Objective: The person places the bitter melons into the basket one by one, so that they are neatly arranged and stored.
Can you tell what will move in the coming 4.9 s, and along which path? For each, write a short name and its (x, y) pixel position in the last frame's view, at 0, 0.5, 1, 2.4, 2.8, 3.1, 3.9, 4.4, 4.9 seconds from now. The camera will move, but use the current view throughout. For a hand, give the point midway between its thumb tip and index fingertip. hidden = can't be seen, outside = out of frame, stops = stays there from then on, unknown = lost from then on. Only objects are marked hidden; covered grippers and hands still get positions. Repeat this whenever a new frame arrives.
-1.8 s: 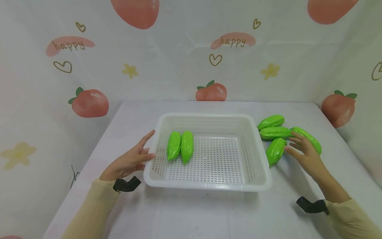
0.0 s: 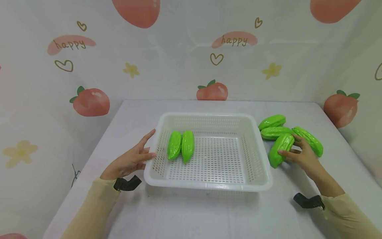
green bitter melon: (281, 149) (288, 139) (295, 120) (221, 109) (209, 124) (205, 135) (202, 146) stops
right hand: (286, 142) (294, 132) (302, 112) (225, 99) (211, 115) (204, 126) (198, 138) stops

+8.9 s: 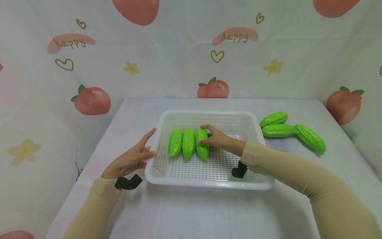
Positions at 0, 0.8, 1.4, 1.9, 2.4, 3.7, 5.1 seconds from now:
right hand: (197, 135) (202, 123) (225, 101) (265, 88) (305, 87) (323, 117) (311, 130)

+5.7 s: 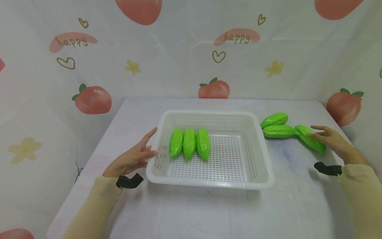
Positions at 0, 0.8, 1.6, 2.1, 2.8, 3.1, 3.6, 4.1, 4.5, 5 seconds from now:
green bitter melon: (310, 139) (314, 129) (295, 113) (280, 110) (259, 113) (251, 116) (238, 113) (223, 121) (219, 129) (218, 136)
right hand: (312, 130) (316, 118) (299, 105) (285, 102) (262, 102) (254, 105) (239, 101) (224, 109) (217, 118) (214, 125)

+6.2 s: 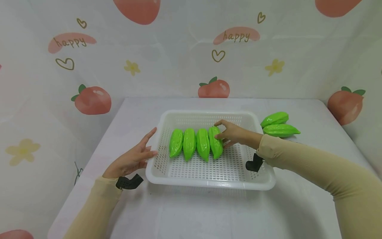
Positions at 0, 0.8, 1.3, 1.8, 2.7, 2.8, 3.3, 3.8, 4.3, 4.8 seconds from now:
right hand: (213, 131) (213, 133) (213, 133) (213, 133) (214, 131) (215, 129) (224, 108) (257, 84) (285, 92) (291, 105)

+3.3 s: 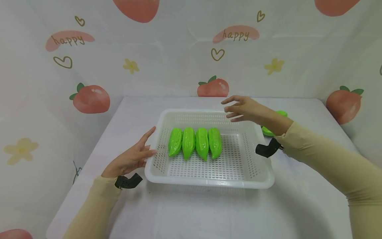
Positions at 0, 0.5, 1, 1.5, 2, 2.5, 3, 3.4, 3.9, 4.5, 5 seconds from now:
green bitter melon: (268, 131) (268, 131) (268, 131) (268, 131) (268, 131) (278, 130) (277, 132) (276, 131) (276, 131) (277, 119) (276, 113)
right hand: (223, 107) (257, 83) (284, 91) (290, 104) (286, 117) (283, 124) (278, 129) (277, 131) (277, 131) (279, 117) (280, 106)

